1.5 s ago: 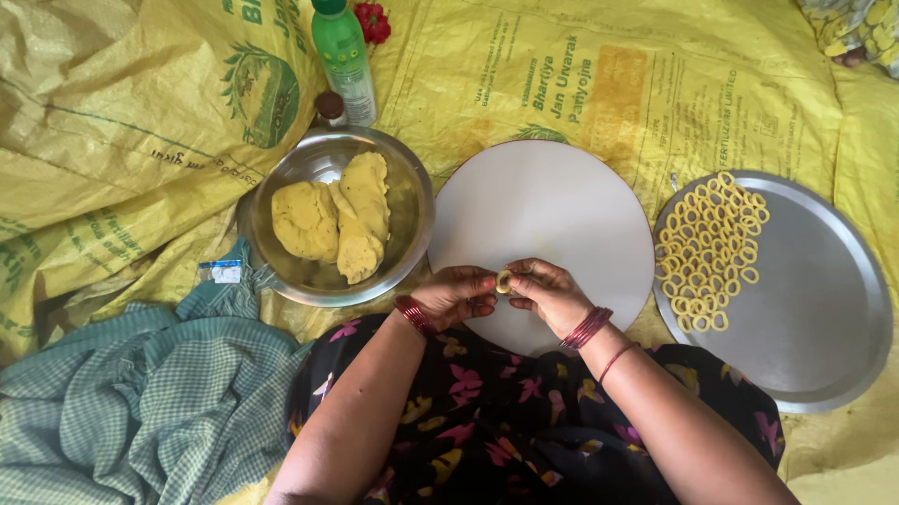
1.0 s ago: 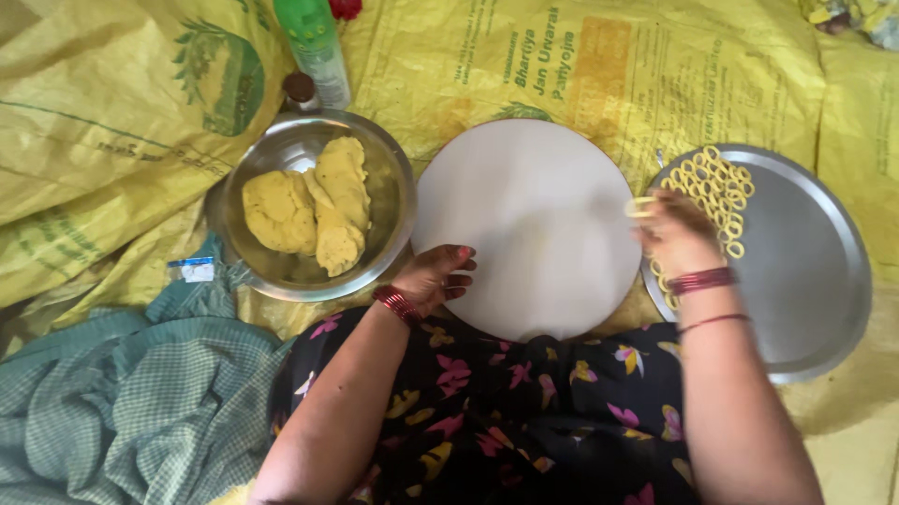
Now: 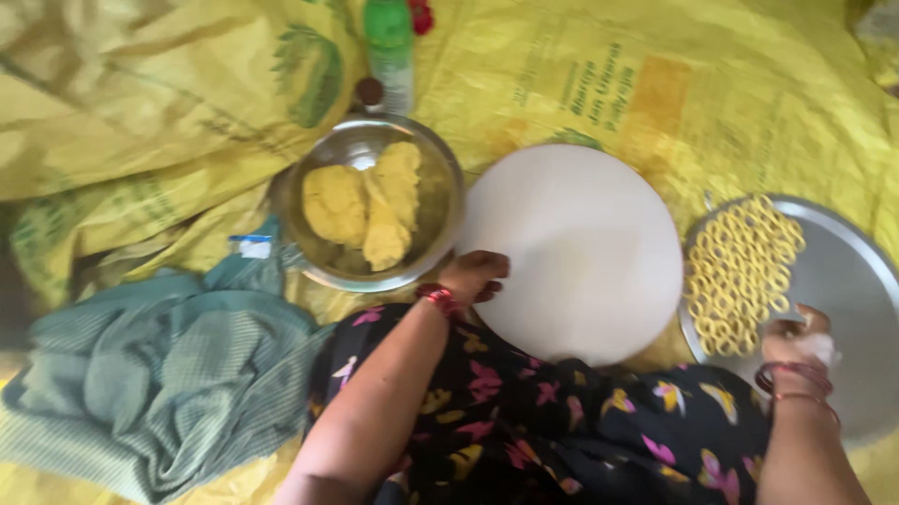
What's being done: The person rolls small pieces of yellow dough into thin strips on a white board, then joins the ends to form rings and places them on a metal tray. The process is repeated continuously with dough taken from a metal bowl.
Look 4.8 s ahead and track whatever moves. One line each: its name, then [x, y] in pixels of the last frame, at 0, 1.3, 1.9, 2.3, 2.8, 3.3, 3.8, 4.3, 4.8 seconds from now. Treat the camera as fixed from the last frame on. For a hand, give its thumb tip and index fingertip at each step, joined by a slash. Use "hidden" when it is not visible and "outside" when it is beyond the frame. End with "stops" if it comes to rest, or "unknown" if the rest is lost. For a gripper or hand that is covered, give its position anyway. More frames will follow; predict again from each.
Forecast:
yellow dough strip: hidden [542, 214] [562, 253] [562, 253] [562, 253] [562, 253] [533, 268] [570, 255] [562, 256]
left hand: [505, 263]/[507, 263] [395, 220]/[384, 205] [472, 235]/[476, 223] [612, 359]/[668, 291] [619, 422]/[669, 346] [528, 243]/[535, 206] [420, 179]/[434, 176] [442, 180]/[457, 180] [447, 183]/[459, 184]
right hand: [766, 310]/[781, 299] [537, 270]/[539, 238] [707, 221]/[659, 210] [751, 189]/[715, 132] [747, 194]/[709, 133] [713, 164]/[755, 143] [503, 260]/[535, 228] [560, 220]/[599, 197] [542, 220]/[585, 204]

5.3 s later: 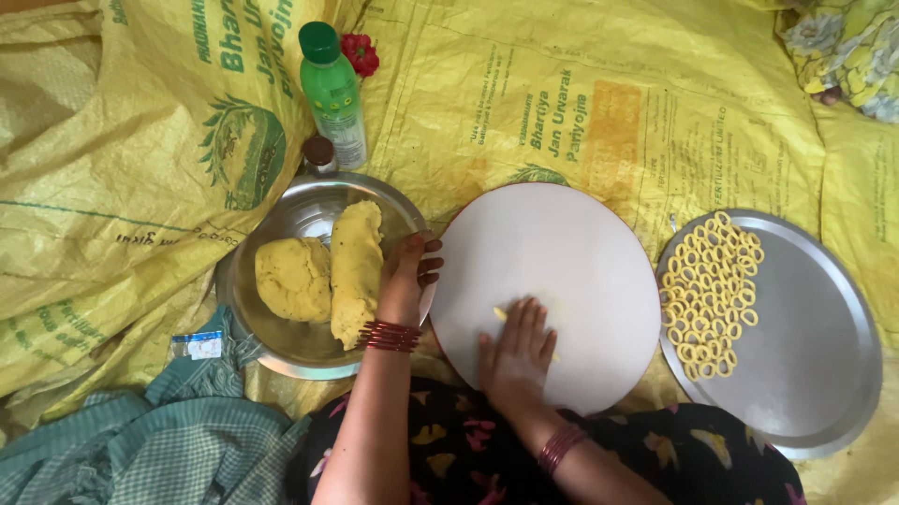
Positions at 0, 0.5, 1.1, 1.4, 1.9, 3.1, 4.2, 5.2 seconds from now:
yellow dough strip: [524, 331] [558, 285] [546, 327] [553, 268] [546, 322] [548, 287] [544, 328] [546, 328]
left hand: [416, 239]/[429, 236] [421, 240]/[434, 235] [419, 241]/[432, 236] [426, 242]/[441, 238] [429, 238]/[444, 232] [433, 239]/[451, 236] stops
right hand: [492, 326]/[529, 293] [541, 256]/[581, 227] [482, 314]/[518, 279] [522, 223]/[564, 203] [501, 301]/[540, 266] [538, 271]/[571, 239] [508, 345]/[528, 299] [482, 345]/[500, 294]

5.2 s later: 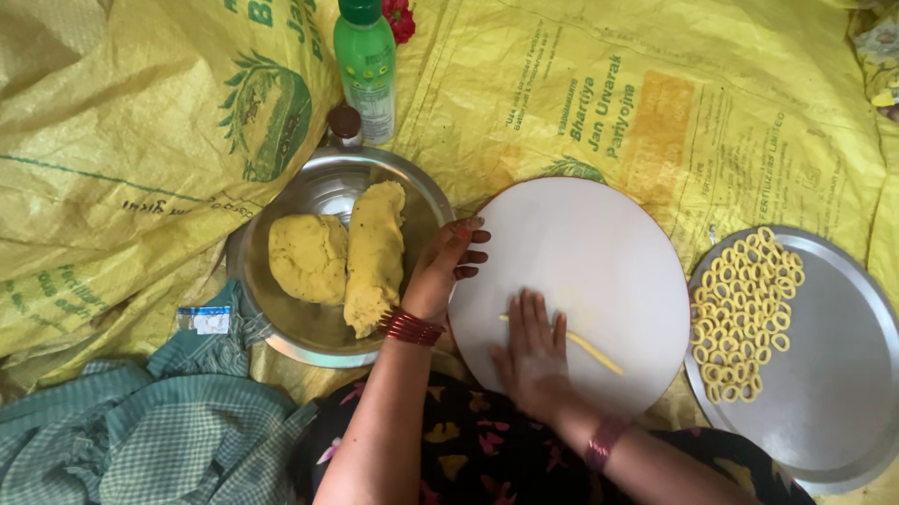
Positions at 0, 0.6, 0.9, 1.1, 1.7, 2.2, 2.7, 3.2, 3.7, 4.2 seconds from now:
yellow dough strip: [565, 337] [581, 275] [555, 315] [554, 322] [548, 310] [545, 329] [566, 274] [547, 336] [547, 341] [545, 344]
left hand: [462, 230]/[480, 226] [467, 234]/[486, 229] [467, 231]/[484, 226] [462, 232]/[481, 226] [465, 233]/[483, 228] [461, 227]/[479, 223] [463, 231]/[481, 226] [468, 244]/[478, 237] [518, 314]/[515, 290] [529, 345]/[525, 329]
right hand: [495, 345]/[519, 295] [522, 197]/[566, 174] [479, 290]/[515, 251] [476, 291]/[518, 254] [471, 281]/[504, 241] [557, 304]/[603, 284] [557, 226]/[607, 206] [529, 328]/[557, 290] [688, 318]/[663, 315] [551, 369]/[560, 318]

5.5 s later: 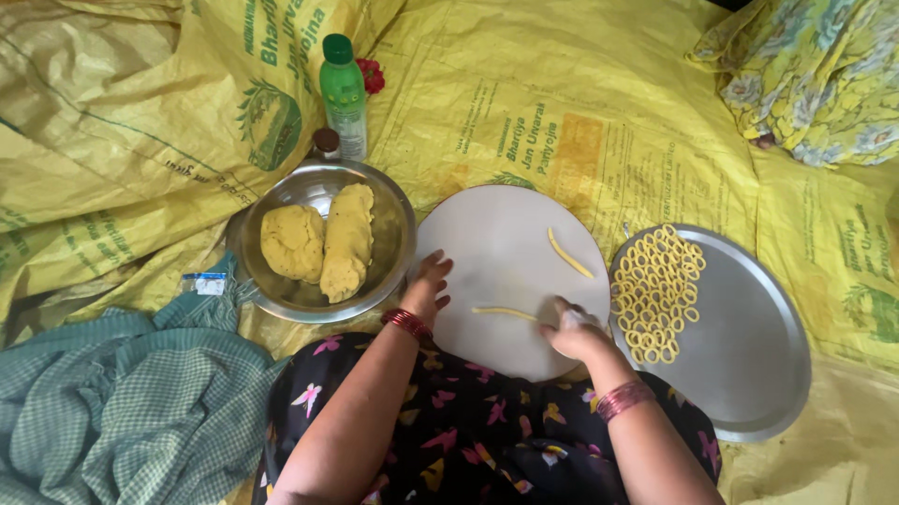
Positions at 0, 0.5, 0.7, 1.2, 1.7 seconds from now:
yellow dough strip: [514, 313] [522, 314] [524, 316] [529, 281] [524, 294]
left hand: [449, 261]/[446, 252] [411, 251]/[418, 243] [399, 227]/[406, 223] [434, 216]/[443, 218] [437, 219]/[447, 221]
right hand: [539, 324]/[556, 300] [527, 312]/[553, 282] [496, 321]/[525, 288] [499, 250]/[529, 225] [484, 292]/[505, 256]

